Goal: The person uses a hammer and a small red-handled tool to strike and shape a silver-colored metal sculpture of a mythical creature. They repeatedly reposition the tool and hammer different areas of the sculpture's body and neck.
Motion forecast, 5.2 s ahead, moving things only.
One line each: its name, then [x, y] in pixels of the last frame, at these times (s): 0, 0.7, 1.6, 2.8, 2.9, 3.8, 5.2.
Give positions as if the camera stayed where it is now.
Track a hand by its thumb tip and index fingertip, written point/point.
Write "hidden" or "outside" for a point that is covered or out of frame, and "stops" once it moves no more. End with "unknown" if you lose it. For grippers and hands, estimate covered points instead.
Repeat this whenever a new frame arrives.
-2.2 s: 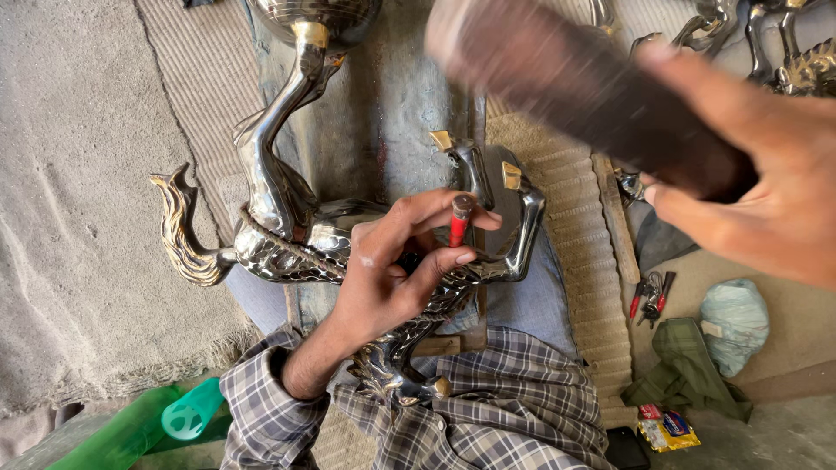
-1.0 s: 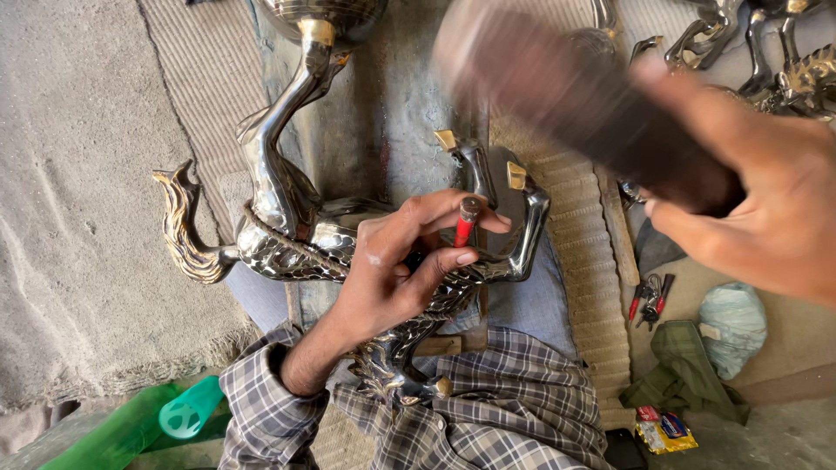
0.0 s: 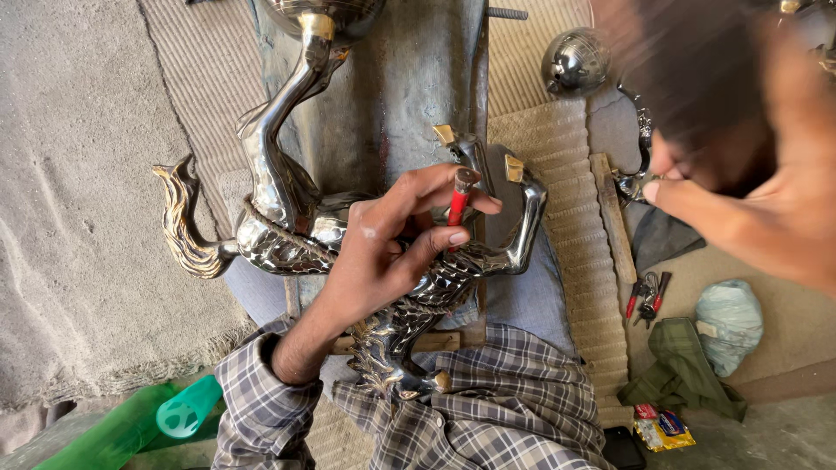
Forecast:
dark wooden mallet: [692, 81] [718, 85] [650, 85] [574, 117] [571, 132] [559, 164] outside
small red-handled chisel: [458, 205] [465, 203] [459, 206] [463, 206] [460, 211] [452, 214] [549, 236]
left hand: [459, 231]/[464, 167] [463, 233]/[469, 162] [459, 236]/[466, 170] [459, 237]/[469, 174] [460, 238]/[468, 174] [456, 241]/[464, 187] [541, 248]/[562, 218]
right hand: [653, 179]/[678, 46] [646, 176]/[697, 39] [646, 190]/[669, 45] [638, 198]/[582, 104] [642, 205]/[607, 89] [651, 185]/[605, 95] [800, 313]/[827, 324]

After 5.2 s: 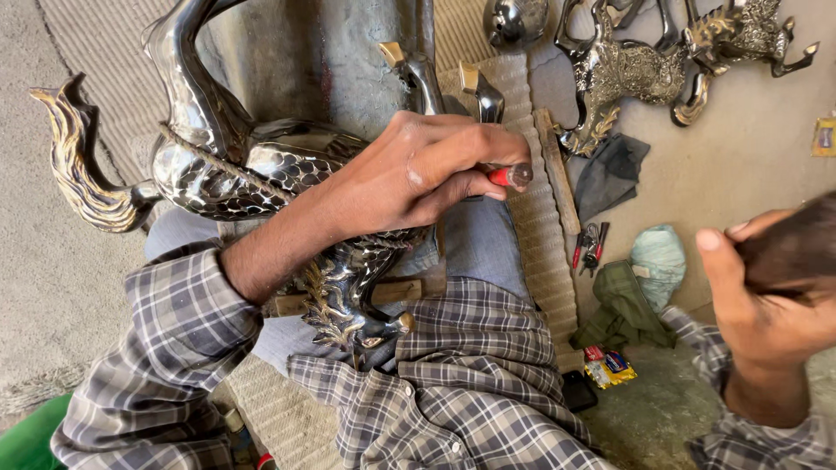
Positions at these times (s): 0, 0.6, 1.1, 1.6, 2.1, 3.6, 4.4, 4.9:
dark wooden mallet: [794, 251] [653, 178] [626, 143] [535, 148] [542, 110] [550, 120] [527, 141] [566, 111]
small red-handled chisel: [503, 176] [499, 178] [448, 144] [436, 184] [439, 176] [440, 173] [453, 170] [450, 171]
left hand: [496, 191]/[514, 154] [496, 189]/[507, 169] [454, 177]/[439, 108] [441, 201]/[436, 149] [438, 200]/[448, 138] [430, 205]/[458, 138] [444, 198]/[475, 131] [438, 199]/[462, 137]
right hand: [716, 244]/[737, 250] [745, 218]/[743, 187] [672, 198]/[713, 129] [639, 184]/[625, 97] [627, 158]/[613, 66] [580, 192]/[606, 89] [582, 193]/[581, 103] [582, 190]/[594, 79]

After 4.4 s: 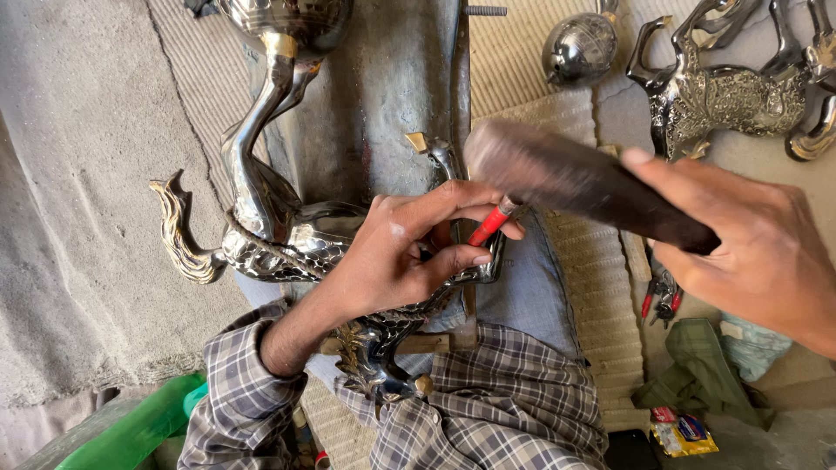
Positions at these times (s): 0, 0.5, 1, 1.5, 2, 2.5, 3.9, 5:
dark wooden mallet: [588, 183] [632, 155] [709, 127] [587, 190] [663, 146] [728, 202] [570, 161] hidden
small red-handled chisel: [490, 226] [490, 224] [492, 223] [496, 225] [502, 225] [391, 172] [434, 208] [112, 225]
left hand: [482, 250]/[511, 192] [478, 248]/[503, 192] [482, 251]/[512, 192] [489, 255]/[518, 204] [487, 253]/[521, 199] [404, 199]/[405, 155] [436, 232]/[440, 173] [159, 145]/[125, 111]
right hand: [652, 240]/[650, 147] [649, 239]/[665, 124] [651, 238]/[694, 112] [646, 238]/[652, 140] [664, 246]/[677, 154] [626, 261]/[698, 194] [649, 209]/[631, 145] [537, 205]/[542, 153]

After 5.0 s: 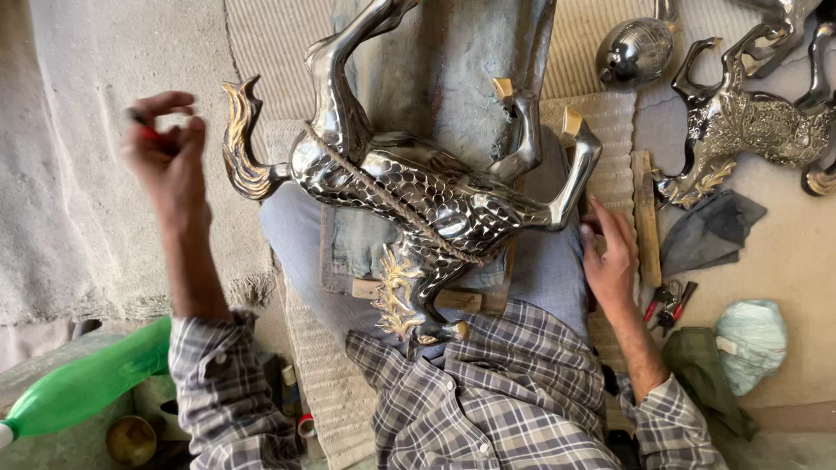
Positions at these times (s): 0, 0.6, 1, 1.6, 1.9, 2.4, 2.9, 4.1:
small red-handled chisel: [151, 134] [287, 116] [175, 94] [186, 77] [203, 139] [212, 127] [274, 43] [376, 193]
silver horse-like sculpture with gold mane and ball base: [415, 189] [415, 189] [415, 189] [415, 189] [415, 189] [388, 215] [406, 209] [400, 203]
knotted brown rope: [389, 198] [405, 182] [385, 182] [420, 178] [412, 141] [399, 191] [421, 206] [470, 163]
left hand: [214, 64]/[191, 20] [357, 64]/[357, 42] outside outside [213, 61]/[215, 64] [236, 52]/[249, 58] outside [368, 207]/[387, 170]
right hand: [562, 200]/[577, 149] [523, 29]/[515, 20] [526, 199]/[521, 197] [609, 256]/[611, 262] [595, 124]/[586, 103] [574, 237]/[558, 203] [536, 298]/[524, 283] [570, 102]/[562, 69]

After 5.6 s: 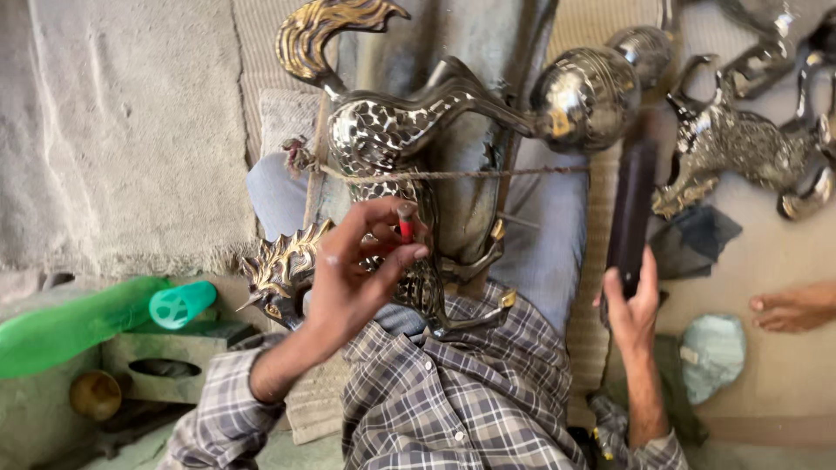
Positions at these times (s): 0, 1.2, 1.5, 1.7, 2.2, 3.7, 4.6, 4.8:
dark wooden mallet: [632, 215] [458, 214] [486, 177] [463, 223] [464, 229] [623, 224] [617, 172] [487, 200]
small red-handled chisel: [405, 227] [419, 266] [424, 261] [421, 268] [422, 268] [389, 251] [411, 235] [410, 237]
left hand: [419, 247]/[411, 207] [430, 271]/[416, 242] [434, 270]/[426, 237] [435, 273]/[425, 241] [433, 269]/[427, 244] [407, 258]/[389, 222] [411, 241]/[416, 211] [416, 243]/[416, 219]
right hand: [605, 256]/[635, 220] [557, 240]/[511, 173] [571, 235]/[541, 138] [573, 233]/[513, 192] [573, 238]/[508, 191] [537, 268]/[552, 260] [565, 260]/[619, 187] [563, 251]/[552, 193]

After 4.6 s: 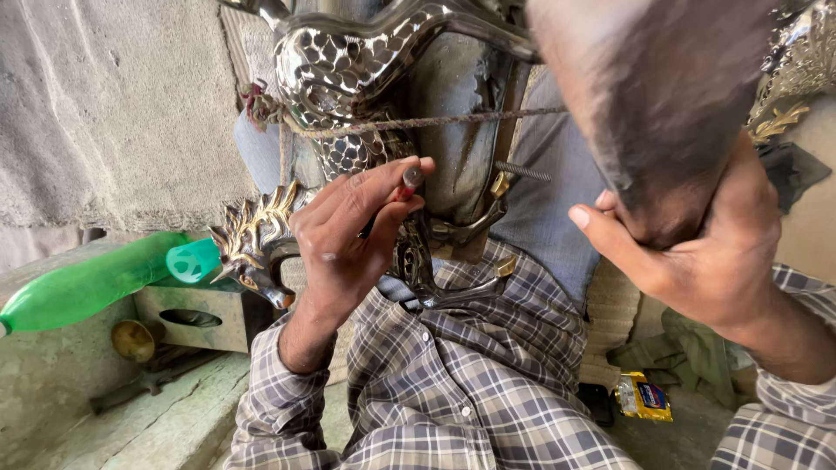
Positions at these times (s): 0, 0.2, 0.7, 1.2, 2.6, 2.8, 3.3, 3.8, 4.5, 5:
dark wooden mallet: [660, 104] [496, 146] [526, 89] [582, 83] [493, 116] [488, 139] [481, 158] [519, 93] [459, 165] [472, 114]
small red-handled chisel: [408, 189] [408, 192] [409, 183] [409, 190] [384, 187] [402, 192] [405, 188] [408, 184] [406, 189] [404, 192]
left hand: [411, 195]/[410, 162] [417, 197]/[413, 171] [412, 198]/[408, 159] [410, 201]/[410, 164] [401, 196]/[382, 164] [408, 196]/[395, 185] [408, 192]/[401, 177] [410, 191]/[407, 171] [407, 196]/[402, 188] [410, 196]/[404, 175]
right hand: [587, 215]/[658, 126] [588, 204]/[570, 137] [589, 190]/[605, 70] [597, 185]/[641, 41] [605, 185]/[567, 105] [622, 165]/[557, 123] [614, 172]/[554, 130] [598, 182]/[616, 73] [610, 159]/[516, 140] [577, 184]/[558, 94]

